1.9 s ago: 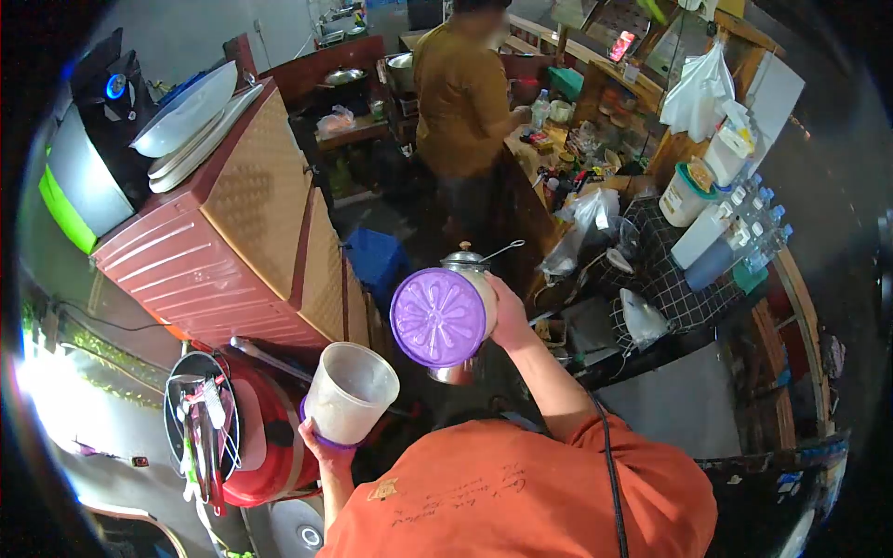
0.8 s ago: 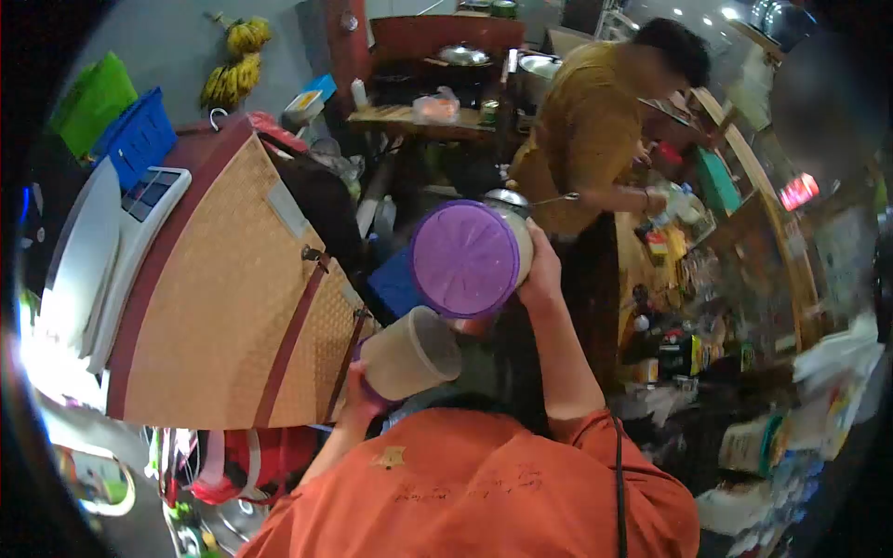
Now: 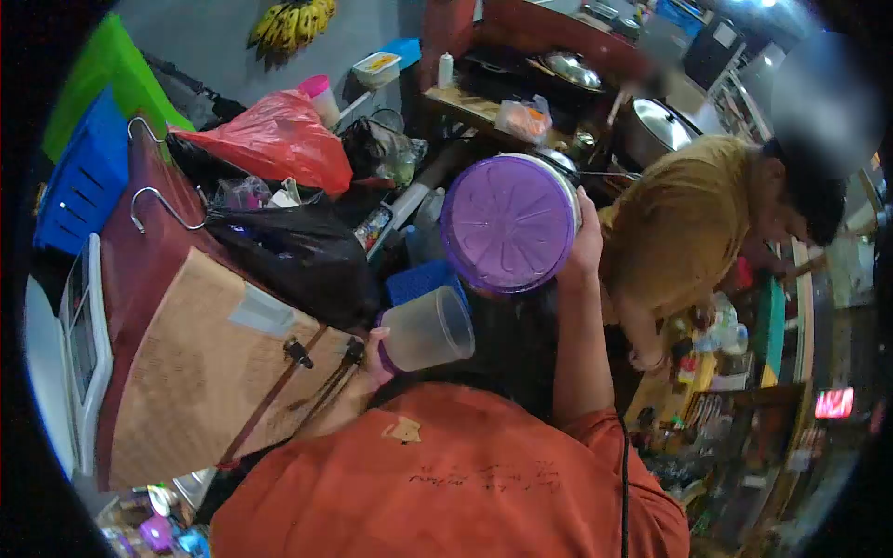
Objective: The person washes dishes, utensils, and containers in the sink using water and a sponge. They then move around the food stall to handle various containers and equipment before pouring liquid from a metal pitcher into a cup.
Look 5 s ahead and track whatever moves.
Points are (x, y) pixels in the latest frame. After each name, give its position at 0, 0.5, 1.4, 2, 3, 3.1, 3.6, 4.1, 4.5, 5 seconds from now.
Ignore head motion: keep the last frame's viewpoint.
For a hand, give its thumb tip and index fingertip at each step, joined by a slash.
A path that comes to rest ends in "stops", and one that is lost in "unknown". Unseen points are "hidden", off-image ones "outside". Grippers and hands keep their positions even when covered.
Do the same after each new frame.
translucent round container with purple lid: (424, 332) (437, 289) (371, 141) (349, 100) (337, 97) (352, 80) stops
round container with purple lid and green base: (512, 223) (542, 175) (543, 83) (516, 51) (507, 44) (506, 42) (505, 28) (488, 19) (352, 89) (292, 116)
metal pitcher with lid: (555, 173) (535, 235) (524, 128) (495, 75) (501, 66) (501, 63) (508, 34) (497, 37) (488, 53) (488, 43)
left hand: (381, 328)/(406, 320) (406, 287)/(433, 276) (376, 121)/(354, 130) (380, 72)/(348, 57) (369, 64)/(352, 54) (389, 41)/(371, 27) (515, 33)/outside (491, 36)/(466, 3) (357, 91)/(313, 83) (306, 112)/(269, 110)
right hand: (581, 192)/(557, 180) (598, 162)/(580, 149) (581, 84)/(568, 78) (530, 45)/(530, 44) (532, 35)/(520, 33) (531, 32)/(521, 31) (522, 31)/(509, 34) (513, 34)/(501, 38) (512, 36)/(507, 42) (513, 25)/(510, 35)

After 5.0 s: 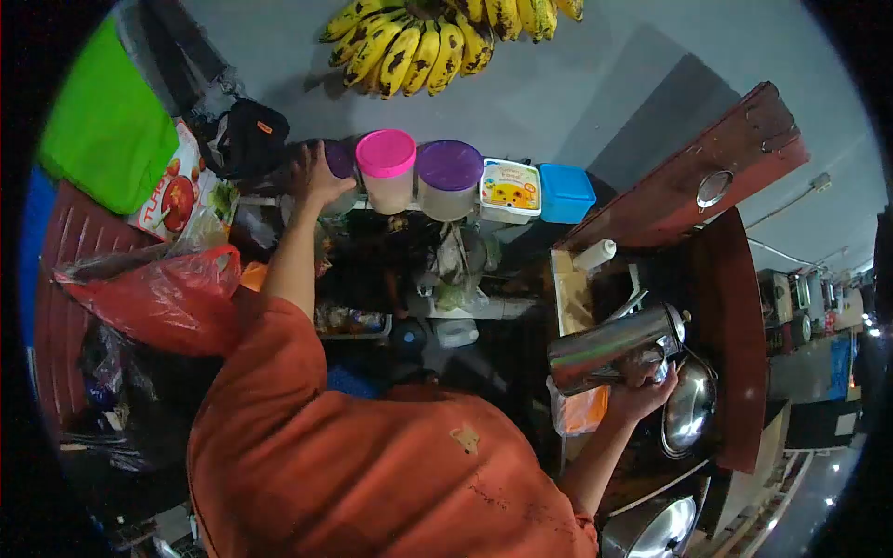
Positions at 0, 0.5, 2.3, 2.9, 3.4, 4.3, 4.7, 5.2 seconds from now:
metal pitcher with lid: (618, 349) (621, 349) (710, 548) outside outside hidden hidden outside
left hand: (351, 180)/(318, 140) (330, 152)/(314, 146) (637, 471)/(664, 549) (712, 543)/(710, 550) (641, 548)/(639, 550) outside outside/(630, 554) outside/(619, 555)
right hand: (674, 367)/(652, 375) (676, 369)/(658, 371) outside outside unknown

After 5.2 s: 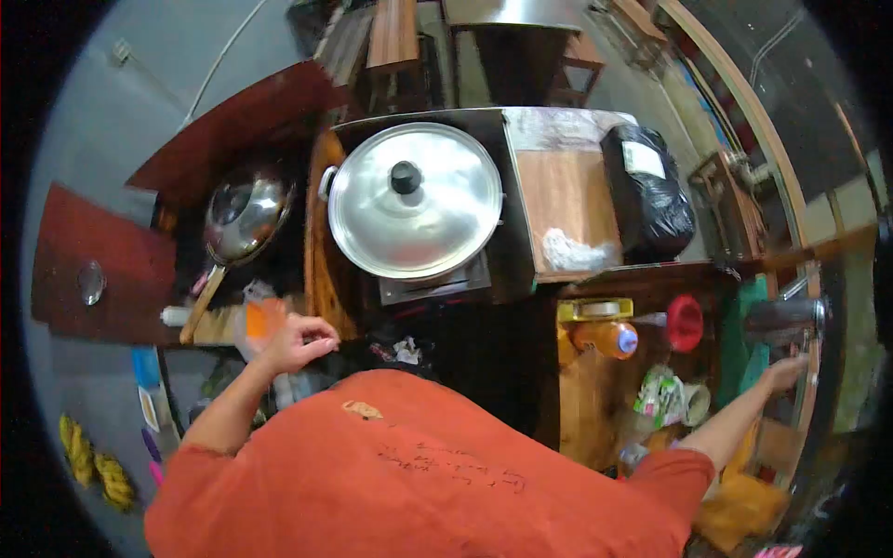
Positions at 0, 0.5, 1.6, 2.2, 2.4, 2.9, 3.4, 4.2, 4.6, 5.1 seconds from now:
plastic bag with orange contents: (258, 321) (258, 321) (280, 326) (257, 348) (239, 360) (171, 294) (181, 251) stops
left hand: (332, 342)/(335, 342) (277, 362)/(279, 361) (253, 315)/(260, 298) (222, 343)/(225, 339) (204, 352)/(206, 349) (131, 293)/(130, 290) (145, 268)/(141, 253) (145, 415)/(158, 410) (149, 414)/(156, 409) (157, 426)/(161, 416)
right hand: (808, 356)/(792, 353) (784, 374)/(777, 364) (108, 510)/(121, 511) unknown

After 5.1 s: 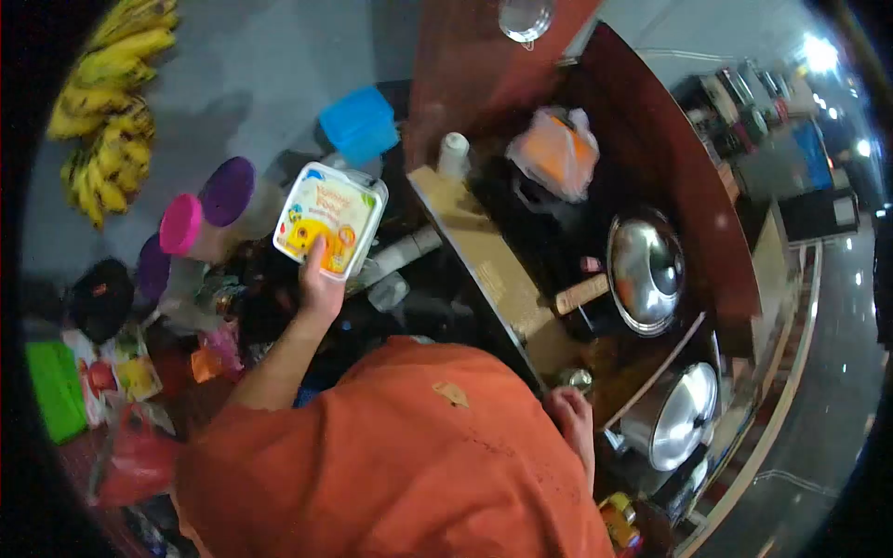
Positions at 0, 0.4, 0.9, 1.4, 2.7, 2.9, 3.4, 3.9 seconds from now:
white lid with yellow cartoon print: (328, 219) (483, 313) (533, 313) (517, 278) (515, 299) (526, 319) (540, 327) (539, 325)
clear rectangular food tub: (342, 227) (484, 325) (535, 326) (549, 336) stops
black serving spoon: hidden hidden hidden (528, 332) (560, 336) (557, 339) (540, 327) (540, 324)
left hand: (318, 241)/(327, 225) (457, 311)/(462, 306) (519, 301)/(509, 295) (486, 262)/(492, 271) (494, 276)/(488, 282) (510, 295)/(500, 290) (524, 304)/(516, 293) (516, 308)/(507, 297)
right hand: (555, 396)/(551, 397) (515, 328)/(511, 333) (536, 344)/(533, 350) (532, 344)/(529, 358) (562, 364)/(551, 370) (553, 365)/(540, 366) (541, 349)/(528, 354) (537, 341)/(532, 356)

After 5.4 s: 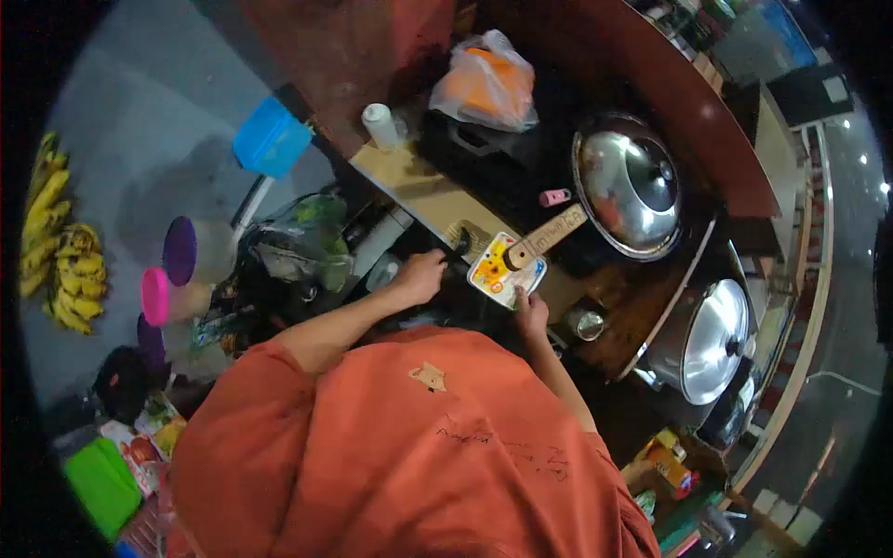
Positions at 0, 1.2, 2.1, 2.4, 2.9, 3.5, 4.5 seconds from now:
white lid with yellow cartoon print: (507, 271) (509, 267) (549, 322) (562, 424) (538, 519) hidden hidden
clear rectangular food tub: (507, 279) (504, 279) (573, 358) (595, 483) outside hidden hidden
black serving spoon: (459, 246) (231, 157) (474, 185) (596, 360) (541, 531) outside outside
blue square lidded container: (272, 138) (267, 144) (501, 271) (560, 379) (498, 514) (402, 536) outside
left hand: (445, 269)/(440, 265) (241, 164)/(247, 174) (451, 218)/(475, 198) (564, 371)/(573, 366) (533, 533)/(537, 525) (430, 556)/(440, 548) outside
right hand: (519, 287)/(523, 300) (542, 265)/(537, 264) (584, 330)/(580, 323) (579, 421)/(581, 413) (511, 540)/(529, 524) (383, 548)/(386, 542) (316, 557)/(329, 556)

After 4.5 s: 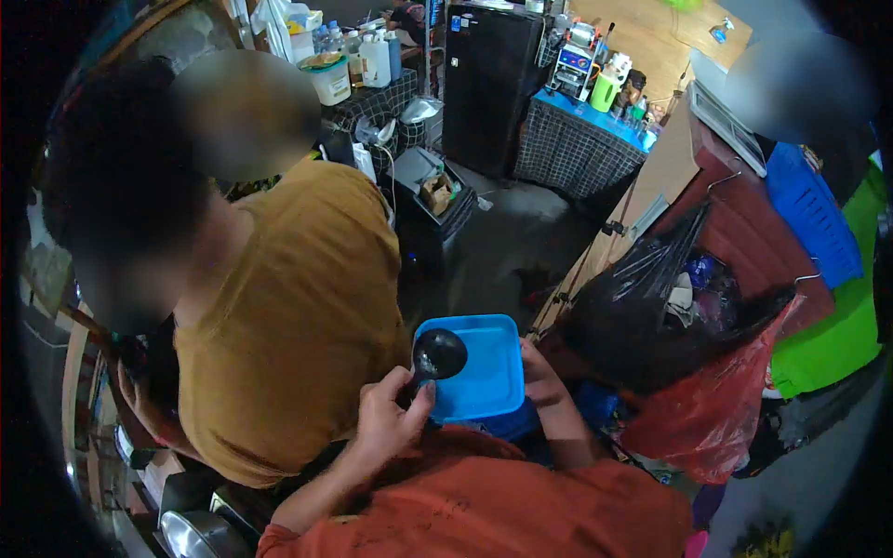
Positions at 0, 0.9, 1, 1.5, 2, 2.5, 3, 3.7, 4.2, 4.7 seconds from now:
white lid with yellow cartoon print: hidden (410, 355) (400, 337) (405, 260) (410, 213) (433, 174) (513, 139) (583, 115) (637, 136) (653, 149)
clear rectangular food tub: hidden (410, 357) (400, 339) (407, 264) (412, 216) (433, 176) (512, 141) (581, 115) (635, 134) (653, 148)
black serving spoon: (433, 363) (359, 303) (348, 288) (312, 190) (375, 151) (417, 119) (495, 80) (569, 66) (634, 145) (658, 187)
blue square lidded container: (469, 367) (399, 308) (386, 291) (342, 192) (404, 168) (439, 138) (510, 101) (603, 120) (647, 145) (650, 154)
left hand: (431, 387)/(415, 395) (355, 325)/(346, 328) (346, 309)/(339, 313) (316, 200)/(313, 209) (374, 158)/(370, 164) (415, 124)/(409, 130) (498, 85)/(493, 87) (568, 65)/(570, 72) (629, 145)/(626, 145) (652, 181)/(655, 187)
right hand: (507, 348)/(489, 338) (432, 284)/(421, 285) (416, 268)/(410, 270) (357, 183)/(354, 187) (421, 169)/(412, 179) (460, 143)/(451, 149) (526, 114)/(524, 112) (609, 119)/(603, 120) (656, 147)/(654, 151) (651, 154)/(652, 162)

